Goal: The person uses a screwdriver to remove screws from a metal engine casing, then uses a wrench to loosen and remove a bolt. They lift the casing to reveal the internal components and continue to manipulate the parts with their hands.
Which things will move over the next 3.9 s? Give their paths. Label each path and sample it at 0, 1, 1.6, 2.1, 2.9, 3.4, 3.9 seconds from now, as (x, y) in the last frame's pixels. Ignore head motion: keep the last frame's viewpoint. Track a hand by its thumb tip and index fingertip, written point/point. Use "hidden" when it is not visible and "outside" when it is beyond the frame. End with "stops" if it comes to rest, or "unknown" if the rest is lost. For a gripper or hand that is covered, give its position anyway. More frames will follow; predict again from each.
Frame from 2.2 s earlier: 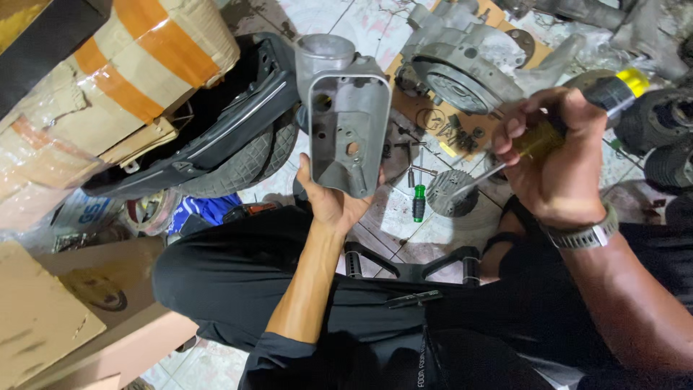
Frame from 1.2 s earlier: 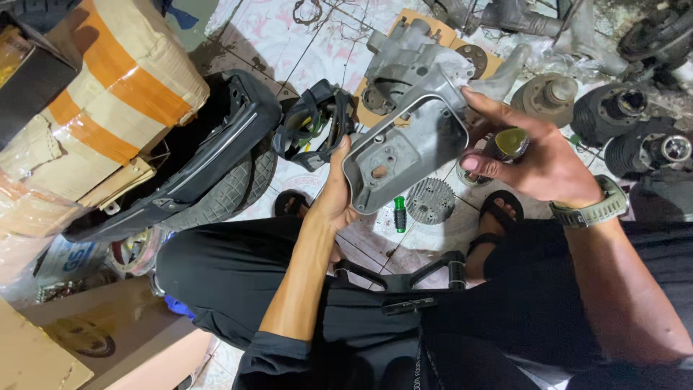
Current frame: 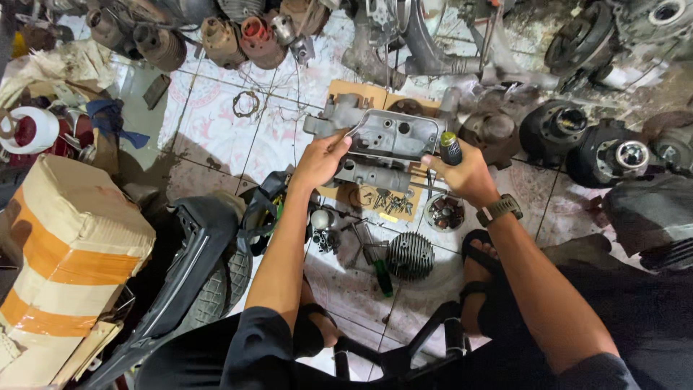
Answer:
yellow and black screwdriver: (448, 151) (452, 158) (454, 159) (457, 193) (390, 213) (375, 203) (369, 198)
left hand: (350, 138)/(351, 133) (355, 149)/(356, 144) (354, 149)/(355, 144) (361, 149)/(357, 144) (355, 148)/(359, 144) stops
right hand: (425, 155)/(437, 158) (431, 165)/(443, 164) (431, 163)/(444, 166) (445, 193)/(456, 185) (388, 232)/(391, 220) (377, 212)/(378, 199) (372, 208)/(372, 203)

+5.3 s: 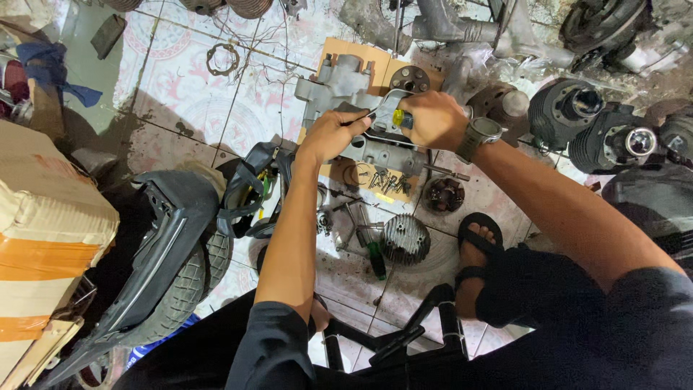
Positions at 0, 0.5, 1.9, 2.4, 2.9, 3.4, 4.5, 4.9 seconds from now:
yellow and black screwdriver: (405, 118) (401, 123) (436, 109) (435, 110) (431, 113) (427, 112) (414, 125) (416, 118)
right hand: (405, 130)/(407, 119) (402, 133)/(402, 123) (425, 116)/(434, 87) (422, 120)/(438, 93) (416, 122)/(434, 89) (423, 121)/(434, 92) (430, 148)/(417, 117) (416, 135)/(430, 113)

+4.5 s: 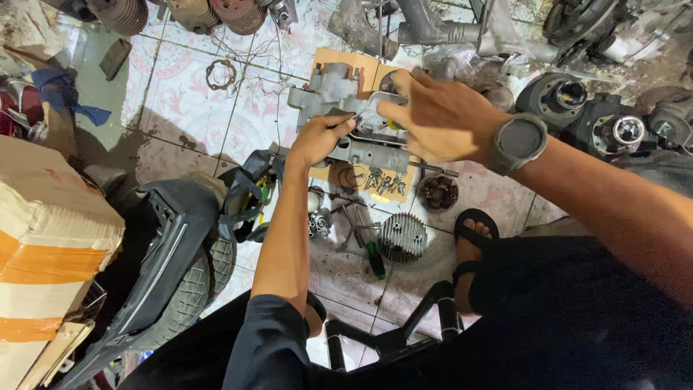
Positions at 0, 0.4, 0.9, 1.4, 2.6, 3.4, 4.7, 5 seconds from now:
right hand: (410, 142)/(395, 114) (394, 130)/(406, 109) (398, 130)/(386, 97) (387, 133)/(385, 103) (401, 116)/(399, 98) (422, 127)/(400, 109) (416, 131)/(405, 113) (393, 126)/(394, 107)

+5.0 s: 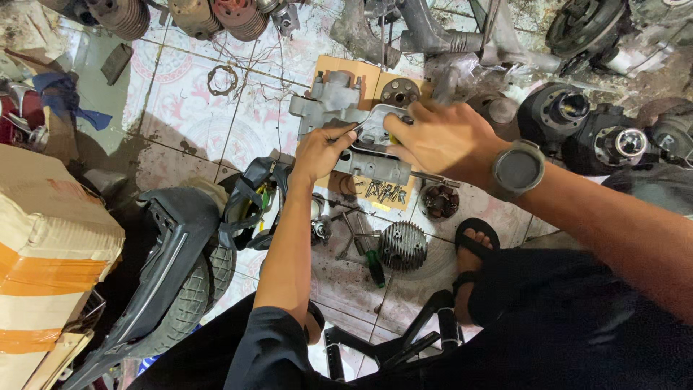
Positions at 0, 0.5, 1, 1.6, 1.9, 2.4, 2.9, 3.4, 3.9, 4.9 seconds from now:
yellow and black screwdriver: (394, 139) (393, 136) (393, 133) (397, 121) (396, 123) (394, 134) stops
right hand: (395, 141)/(397, 121) (393, 143)/(393, 117) (393, 146)/(388, 116) (411, 139)/(399, 129) (426, 148)/(394, 130) (408, 140)/(398, 118) (390, 144)/(408, 121) (390, 147)/(403, 128) (409, 148)/(399, 124) (408, 147)/(407, 124)

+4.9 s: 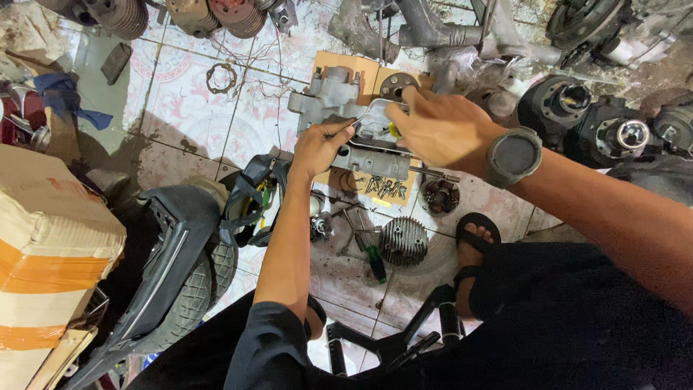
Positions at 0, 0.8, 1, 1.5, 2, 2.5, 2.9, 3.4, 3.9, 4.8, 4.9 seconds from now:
right hand: (405, 141)/(404, 118) (393, 139)/(402, 116) (400, 143)/(398, 118) (400, 138)/(398, 117) (387, 140)/(401, 123) (393, 148)/(388, 121) (394, 133)/(401, 114) (401, 140)/(403, 115) (392, 143)/(402, 123) (397, 138)/(396, 117) (389, 141)/(394, 116)

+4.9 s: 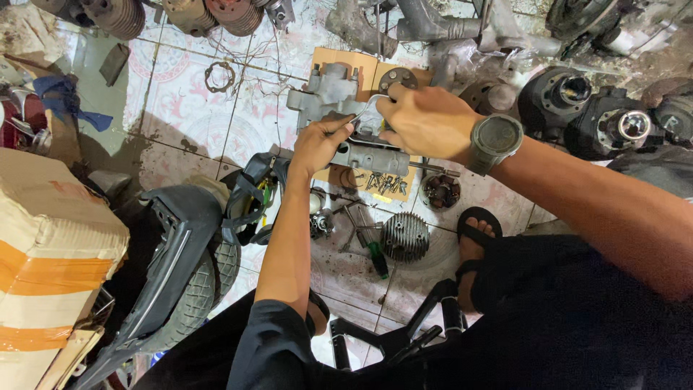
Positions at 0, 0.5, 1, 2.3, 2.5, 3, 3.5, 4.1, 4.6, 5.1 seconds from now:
gray metal box-shaped casing: (370, 120) (372, 120) (373, 119) (374, 120) (374, 119) (394, 124) (395, 124) (394, 123) (394, 123) (381, 121)
yellow and black screwdriver: (386, 125) (390, 123) (390, 116) (390, 126) (392, 121) (426, 100) (435, 97) (430, 99) (428, 106) (408, 125)
right hand: (388, 137)/(392, 112) (400, 132)/(399, 111) (396, 130)/(405, 113) (400, 143)/(405, 118) (398, 136)/(408, 116) (415, 99)/(437, 90) (424, 107)/(454, 88) (419, 109)/(436, 91) (417, 114)/(432, 96) (414, 135)/(416, 116)

